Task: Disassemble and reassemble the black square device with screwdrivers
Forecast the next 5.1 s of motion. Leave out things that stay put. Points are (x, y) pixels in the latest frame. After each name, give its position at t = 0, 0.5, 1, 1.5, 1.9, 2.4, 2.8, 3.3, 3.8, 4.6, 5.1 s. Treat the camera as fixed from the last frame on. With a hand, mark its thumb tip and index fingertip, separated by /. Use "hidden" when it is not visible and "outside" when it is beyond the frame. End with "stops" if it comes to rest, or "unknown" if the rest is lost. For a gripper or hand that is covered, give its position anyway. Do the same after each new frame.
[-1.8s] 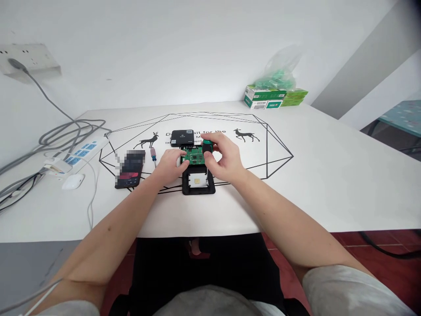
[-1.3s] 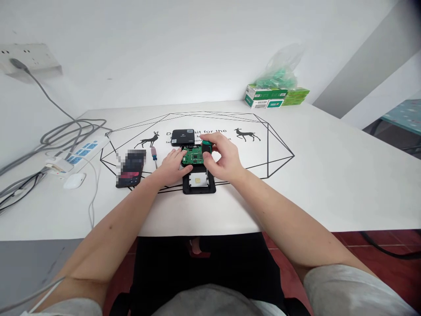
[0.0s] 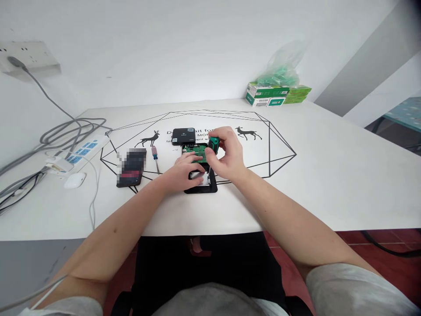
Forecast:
green and black screwdriver: (212, 153) (219, 147) (217, 148) (212, 151) (210, 152) (213, 154) stops
left hand: (200, 180)/(204, 176) (207, 175)/(205, 177) (207, 176)/(207, 179) (207, 176)/(210, 178) (206, 177)/(210, 177) (206, 177)/(211, 177) (206, 173)/(208, 172) (198, 168)/(192, 152) (196, 165)/(190, 150) stops
right hand: (208, 150)/(207, 137) (213, 144)/(221, 128) (211, 145)/(217, 130) (206, 150)/(208, 135) (204, 152)/(203, 140) (203, 149)/(207, 141) (217, 145)/(208, 140) (214, 148)/(210, 142) (207, 144)/(217, 143) (214, 142)/(204, 136) (201, 147)/(210, 140)

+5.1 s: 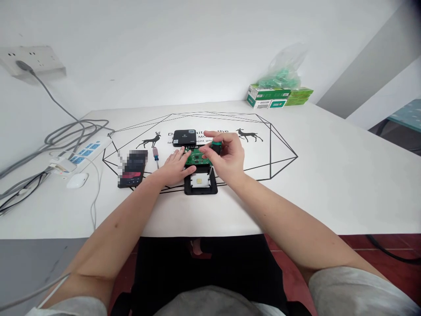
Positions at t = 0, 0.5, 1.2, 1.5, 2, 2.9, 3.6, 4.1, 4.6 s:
left hand: (196, 166)/(190, 151) (196, 166)/(189, 152) (196, 166)/(189, 152) (196, 166)/(189, 152) (196, 166)/(189, 152) (196, 166)/(190, 152) (196, 166)/(189, 153) (198, 169)/(192, 152) (200, 190)/(197, 180)
right hand: (202, 149)/(211, 142) (216, 146)/(201, 141) (213, 145)/(206, 144) (207, 146)/(212, 144) (210, 149)/(202, 147) (199, 152)/(203, 141) (216, 143)/(209, 145) (206, 147)/(212, 145) (199, 149)/(214, 144)

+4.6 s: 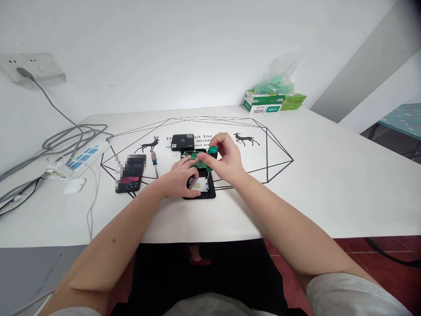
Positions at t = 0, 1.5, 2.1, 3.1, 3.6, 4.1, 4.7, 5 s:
green and black screwdriver: (211, 161) (233, 157) stops
black square device cover with label: (199, 185) (173, 146) (189, 154) (200, 164) (200, 166) stops
black device body with green circuit board: (197, 160) (194, 161) (202, 169) (200, 171) stops
left hand: (199, 194)/(196, 184) (170, 145)/(166, 145) (187, 160)/(174, 149) (198, 180)/(196, 158) (199, 181)/(196, 157) (199, 180)/(197, 160) (200, 180)/(196, 160) (198, 175)/(195, 158)
right hand: (197, 154)/(211, 148) (191, 171)/(196, 174) (206, 157)/(205, 158) (200, 178)/(195, 158) (201, 180)/(194, 159) (202, 182)/(196, 161) (201, 184)/(195, 162) (197, 178)/(192, 159)

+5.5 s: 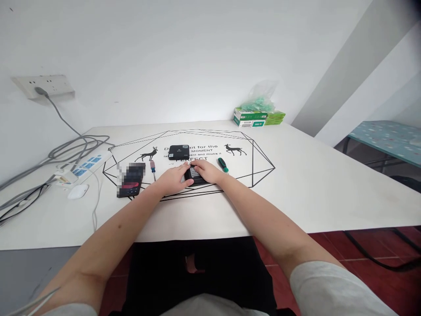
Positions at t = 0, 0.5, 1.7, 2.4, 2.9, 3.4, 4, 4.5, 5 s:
left hand: (192, 180)/(190, 166) (192, 180)/(190, 167) (202, 175)/(198, 161) (196, 180)/(192, 165) (194, 182)/(192, 164) (198, 186)/(192, 164) (192, 184)/(191, 164) (185, 181)/(187, 159) (172, 163)/(176, 157)
right hand: (195, 167)/(188, 164) (192, 168)/(189, 161) (196, 163)/(193, 164) (193, 175)/(193, 163) (192, 172)/(192, 163) (193, 170)/(193, 163) (202, 187)/(195, 165) stops

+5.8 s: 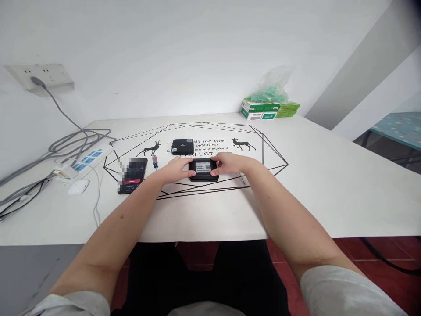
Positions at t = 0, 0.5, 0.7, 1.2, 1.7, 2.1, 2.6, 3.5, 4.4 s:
left hand: (195, 173)/(194, 160) (195, 173)/(195, 161) (195, 173)/(195, 163) (166, 157)/(170, 156) (174, 158)/(173, 161) (172, 158)/(175, 160) (174, 157)/(175, 161) (187, 159)/(189, 162) (172, 156)/(176, 157)
right hand: (210, 174)/(210, 169) (211, 174)/(211, 169) (214, 176)/(213, 171) (213, 179)/(207, 160) (207, 182)/(202, 158) stops

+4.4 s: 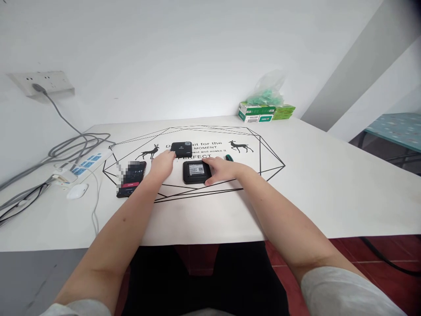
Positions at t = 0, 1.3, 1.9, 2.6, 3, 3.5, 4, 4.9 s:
left hand: (171, 159)/(175, 161) (185, 165)/(187, 169) (185, 167)/(186, 171) (190, 172)/(187, 177) (184, 164)/(185, 169) (174, 163)/(179, 164) (176, 161)/(178, 164) (185, 162)/(184, 162)
right hand: (205, 186)/(199, 161) (204, 185)/(199, 162) (205, 185)/(201, 161) (205, 185)/(200, 161) (205, 185)/(200, 161) (202, 187)/(195, 160) (196, 175)/(193, 163) (200, 162)/(200, 162)

